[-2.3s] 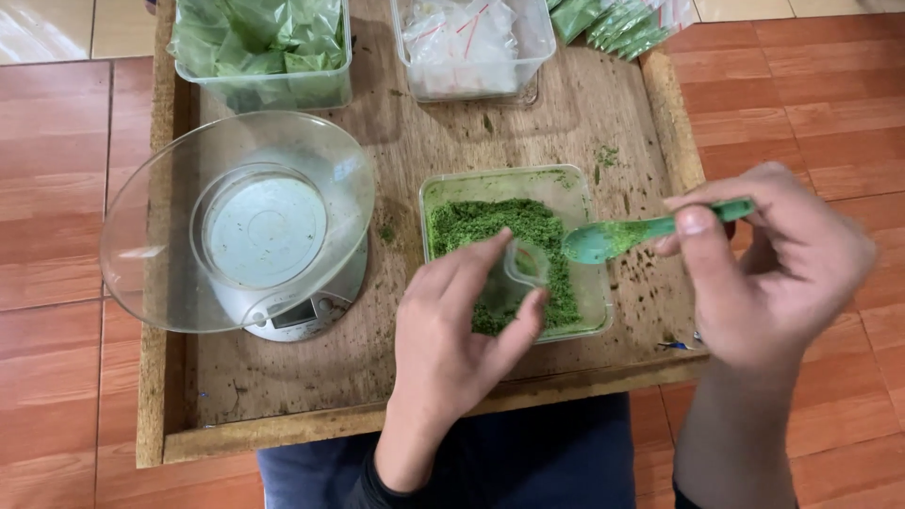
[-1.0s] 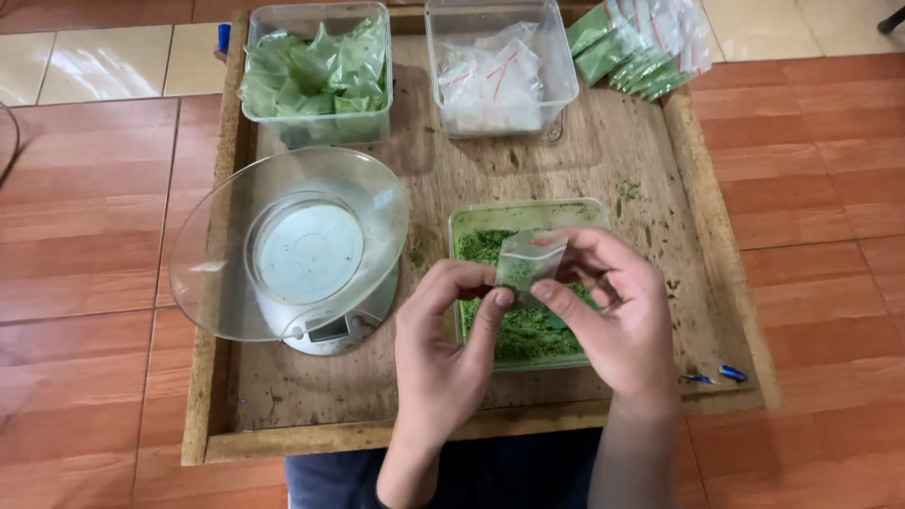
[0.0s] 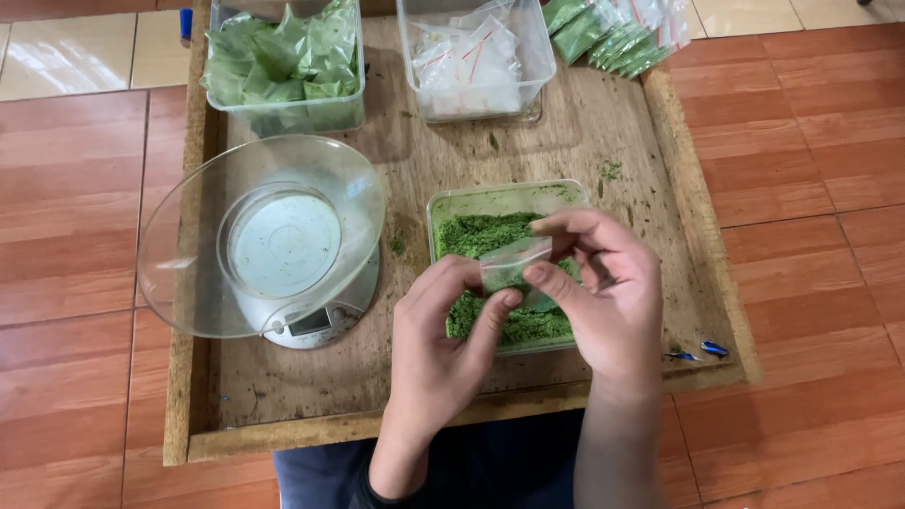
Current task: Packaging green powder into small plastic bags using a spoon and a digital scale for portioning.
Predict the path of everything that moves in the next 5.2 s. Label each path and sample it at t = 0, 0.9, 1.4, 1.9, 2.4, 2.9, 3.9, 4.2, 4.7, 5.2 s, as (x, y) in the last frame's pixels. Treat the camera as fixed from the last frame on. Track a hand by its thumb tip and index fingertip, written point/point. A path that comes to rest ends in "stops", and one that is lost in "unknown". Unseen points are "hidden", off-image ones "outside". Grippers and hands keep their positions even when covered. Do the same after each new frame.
small zip bag with red seal: (513, 273) (517, 295) (528, 297) (513, 282) (515, 281) (517, 279) (498, 291) (503, 285) (506, 289) (522, 308)
left hand: (513, 289)/(493, 297) (540, 332)/(515, 312) (527, 324)/(531, 329) (522, 323)/(515, 291) (510, 318)/(490, 304) (513, 318)/(491, 295) (509, 305)/(505, 292) (495, 302)/(493, 292) (548, 348)/(516, 285) (558, 350)/(522, 322)
right hand: (523, 269)/(536, 229) (518, 301)/(521, 282) (541, 300)/(533, 289) (532, 320)/(519, 270) (528, 302)/(543, 251) (520, 299)/(519, 273) (517, 305)/(520, 274) (525, 287)/(530, 282) (527, 279)/(526, 276) (544, 282)/(535, 279)

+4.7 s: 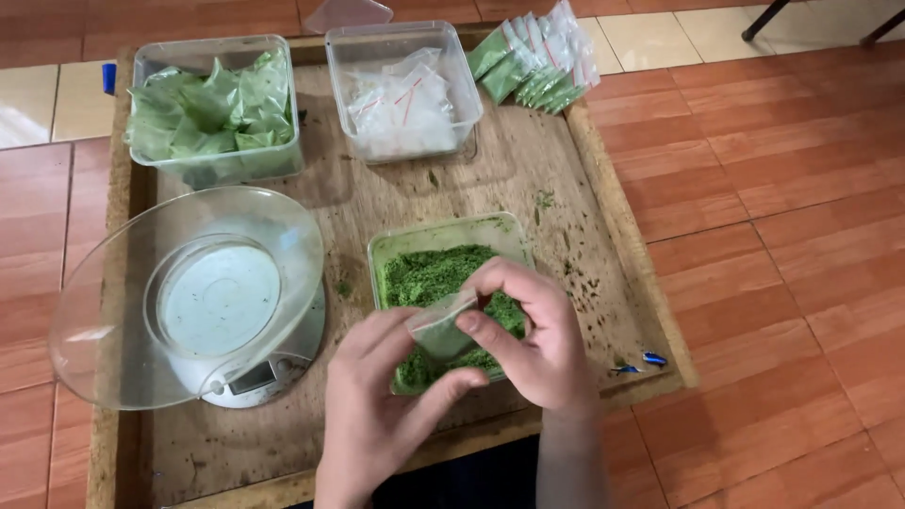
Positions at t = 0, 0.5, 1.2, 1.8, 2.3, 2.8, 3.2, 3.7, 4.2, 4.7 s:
small zip bag with red seal: (444, 327) (461, 344) (533, 236) (496, 54) stops
small zip bag with red seal: hidden hidden hidden hidden hidden (427, 100) (420, 60) (425, 295) (444, 304) (440, 317)
left hand: (487, 382)/(453, 322) (497, 383)/(462, 357) (435, 352)/(422, 351) (436, 343)/(413, 348) (442, 339)/(418, 346) (444, 347)/(414, 360) (433, 342)/(406, 358) (371, 330)/(351, 283) (389, 319)/(389, 332) (411, 335)/(423, 312)
right hand: (458, 316)/(461, 313) (474, 319)/(468, 315) (572, 188)/(571, 190) (512, 59)/(512, 54) (492, 17)/(501, 25) (424, 92)/(424, 89) (435, 44)/(431, 30) (446, 271)/(444, 258) (465, 295)/(464, 281) (448, 326)/(462, 331)

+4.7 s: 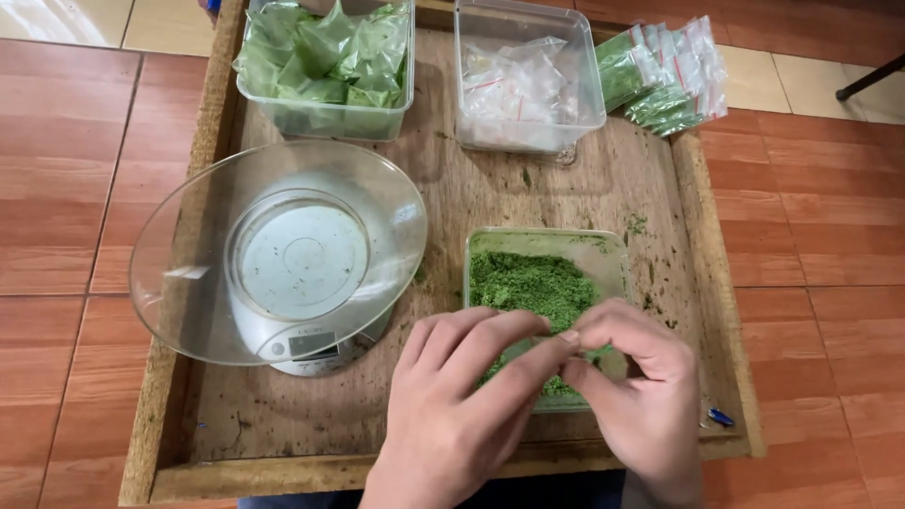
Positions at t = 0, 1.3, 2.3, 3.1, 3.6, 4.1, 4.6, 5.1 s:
small zip bag with red seal: (563, 344) (558, 369) (543, 347) (534, 396) (542, 349) (534, 346) (549, 330) (549, 340)
left hand: (545, 362)/(565, 340) (514, 400)/(514, 394) (535, 365)/(532, 344) (527, 373)/(531, 355) (520, 353)/(516, 347) (532, 355)/(512, 325) (504, 347)/(502, 332) (490, 340)/(496, 340)
right hand: (552, 349)/(573, 360) (606, 395)/(536, 328) (554, 358)/(587, 334) (545, 382)/(557, 350) (551, 355)/(567, 343) (560, 348)/(565, 345) (585, 351)/(591, 335) (589, 365)/(594, 350)

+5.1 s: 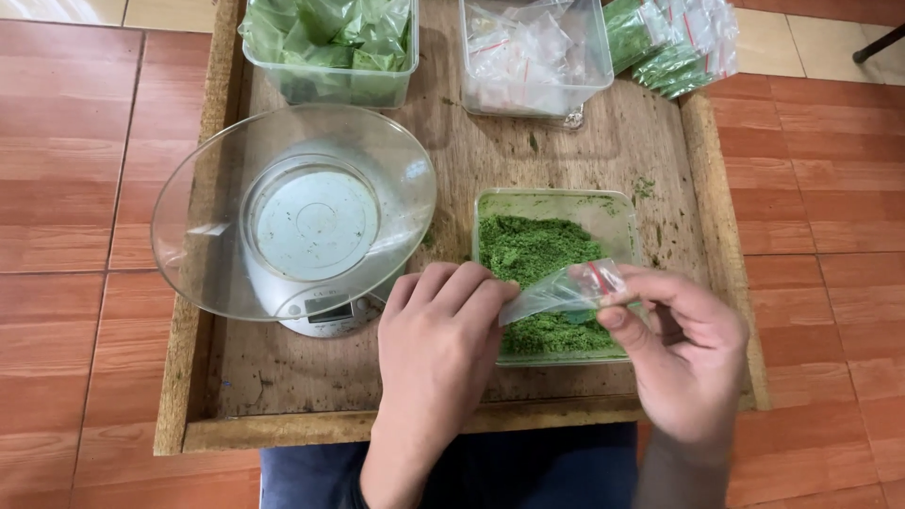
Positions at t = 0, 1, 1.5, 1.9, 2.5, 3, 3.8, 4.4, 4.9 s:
green plastic spoon: (611, 307) (611, 307) (611, 307) (611, 307) (604, 310) (572, 282) (564, 258) (561, 238) hidden
small zip bag with red seal: (560, 291) (543, 347) (543, 376) (542, 355) (516, 304) (486, 293) (491, 287) (492, 290) (503, 295)
left hand: (503, 294)/(509, 293) (591, 401)/(571, 302) (587, 437)/(592, 331) (580, 404)/(573, 323) (552, 344)/(525, 268) (529, 329)/(497, 252) (529, 319)/(502, 252) (528, 323)/(500, 253) (542, 326)/(512, 259)
right hand: (599, 313)/(604, 299) (574, 366)/(566, 355) (581, 401)/(572, 388) (721, 294)/(700, 330) (603, 311)/(597, 304) (573, 289)/(570, 279) (576, 257)/(564, 245) (599, 233)/(572, 232) (547, 278)/(544, 267)

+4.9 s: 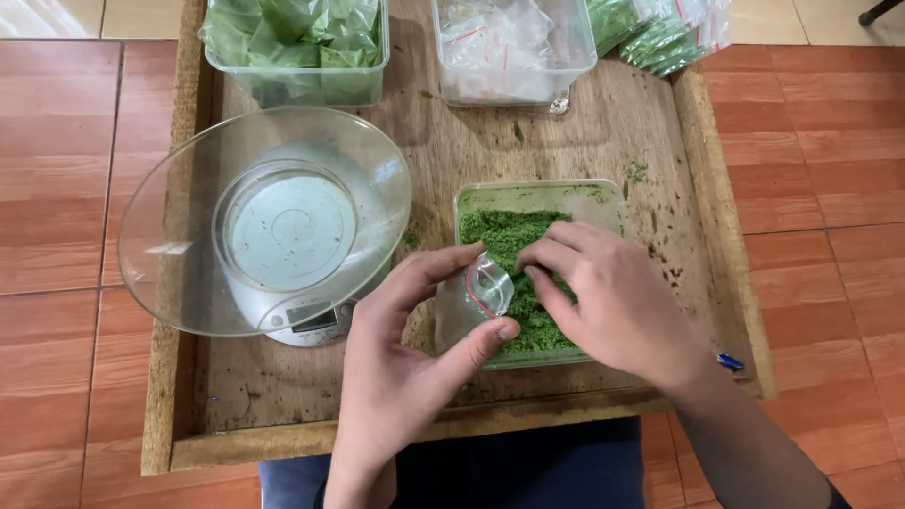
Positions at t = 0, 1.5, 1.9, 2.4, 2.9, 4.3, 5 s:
green plastic spoon: hidden (645, 271) (657, 264) (660, 270) (608, 315) (632, 283) (684, 259)
small zip bag with red seal: (472, 296) (562, 306) (555, 303) (520, 294) (520, 289) (544, 298) (525, 292)
left hand: (513, 326)/(481, 256) (600, 327)/(569, 269) (592, 319)/(559, 268) (555, 308)/(528, 256) (560, 315)/(521, 255) (576, 322)/(547, 262) (560, 306)/(533, 259)
right hand: (529, 272)/(526, 261) (631, 259)/(618, 234) (659, 241)/(649, 243) (702, 250)/(679, 251) (637, 304)/(612, 302) (675, 265)/(646, 266) (774, 243)/(742, 241)

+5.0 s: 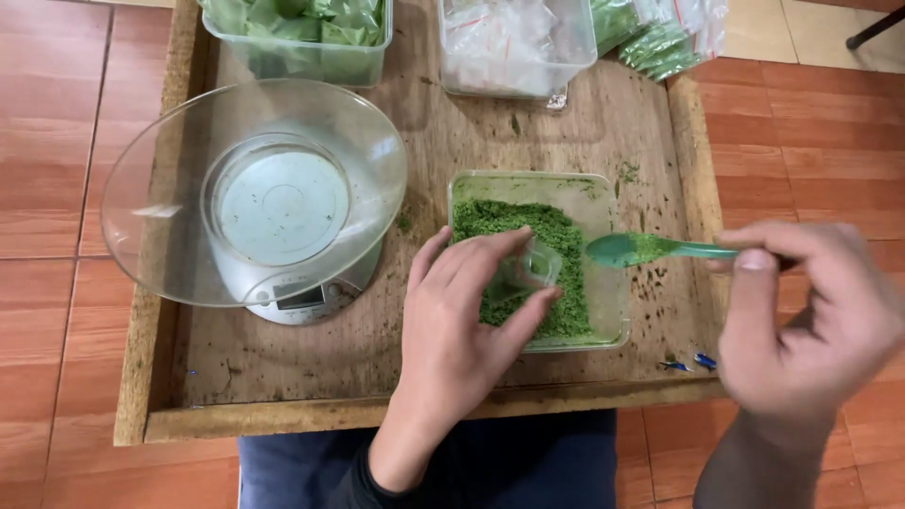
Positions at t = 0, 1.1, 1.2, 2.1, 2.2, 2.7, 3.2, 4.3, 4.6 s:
green plastic spoon: (676, 249) (645, 247) (639, 242) (591, 296) (587, 299) (595, 297) stops
small zip bag with red seal: (519, 276) (525, 271) (526, 272) (515, 268) (509, 262) (561, 265) (554, 272) (577, 251) (572, 250)
left hand: (552, 292)/(528, 243) (542, 281)/(524, 238) (544, 279)/(524, 237) (540, 291)/(513, 241) (534, 289)/(510, 238) (556, 304)/(518, 234) (563, 308)/(545, 276) (500, 265)/(497, 240) (500, 265)/(499, 239)
right hand: (761, 239)/(731, 237) (705, 234)/(677, 229) (707, 231)/(676, 227) (629, 282)/(609, 284) (626, 286)/(609, 282) (544, 303)/(587, 258) (565, 287)/(581, 256) (568, 258)/(578, 202) (570, 253)/(569, 236)

